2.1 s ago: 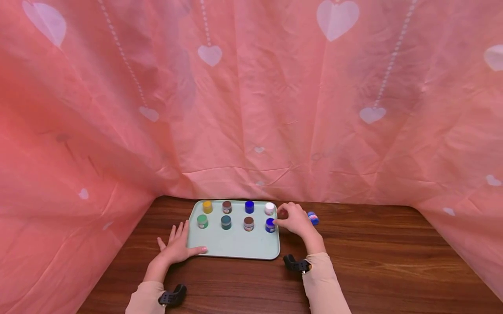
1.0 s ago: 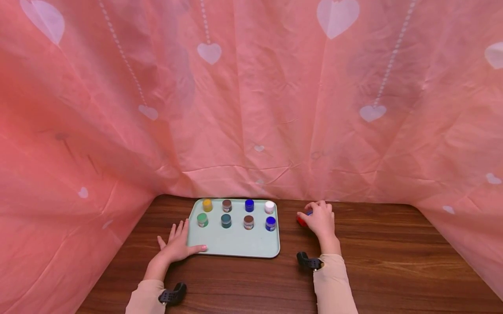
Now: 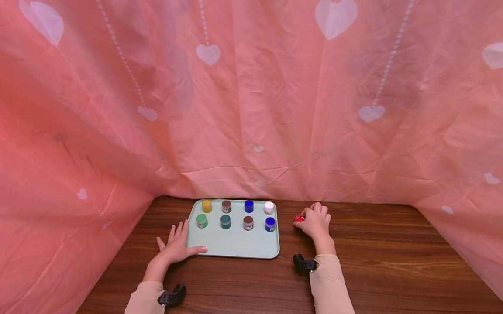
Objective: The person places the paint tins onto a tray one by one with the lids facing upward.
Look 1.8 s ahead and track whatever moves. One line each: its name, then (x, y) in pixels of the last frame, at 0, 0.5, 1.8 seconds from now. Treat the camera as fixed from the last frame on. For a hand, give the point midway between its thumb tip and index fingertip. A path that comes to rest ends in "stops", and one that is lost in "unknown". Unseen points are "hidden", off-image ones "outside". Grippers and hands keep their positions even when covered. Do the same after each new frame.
red paint tin: (300, 219) (299, 216) (267, 207)
right hand: (303, 222) (302, 216) (270, 205)

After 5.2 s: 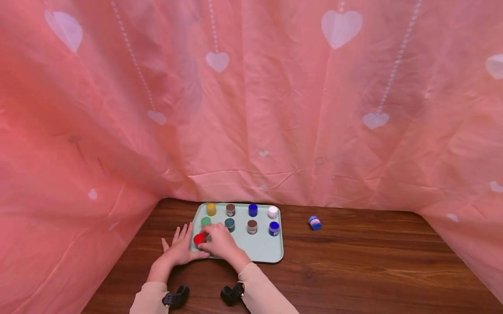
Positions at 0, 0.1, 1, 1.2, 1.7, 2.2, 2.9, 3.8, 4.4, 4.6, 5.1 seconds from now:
right hand: (204, 241) (203, 241) (208, 239) (211, 239) (221, 246) (240, 246) (265, 224) (305, 203) (317, 213) (318, 217) (317, 223)

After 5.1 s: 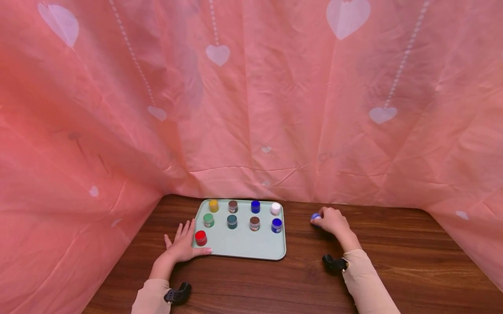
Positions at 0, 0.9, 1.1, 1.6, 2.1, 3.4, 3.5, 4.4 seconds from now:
light blue paint tin: (316, 218) (314, 217) (313, 216) (306, 213) (294, 211) (247, 233) (245, 234) (230, 237)
right hand: (320, 220) (318, 219) (317, 218) (311, 213) (298, 211) (251, 233) (248, 234) (234, 237)

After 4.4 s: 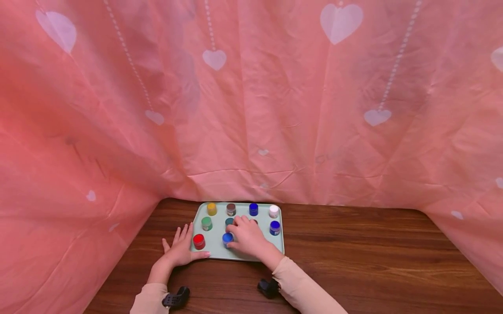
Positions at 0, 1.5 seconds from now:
right hand: (232, 239) (245, 236)

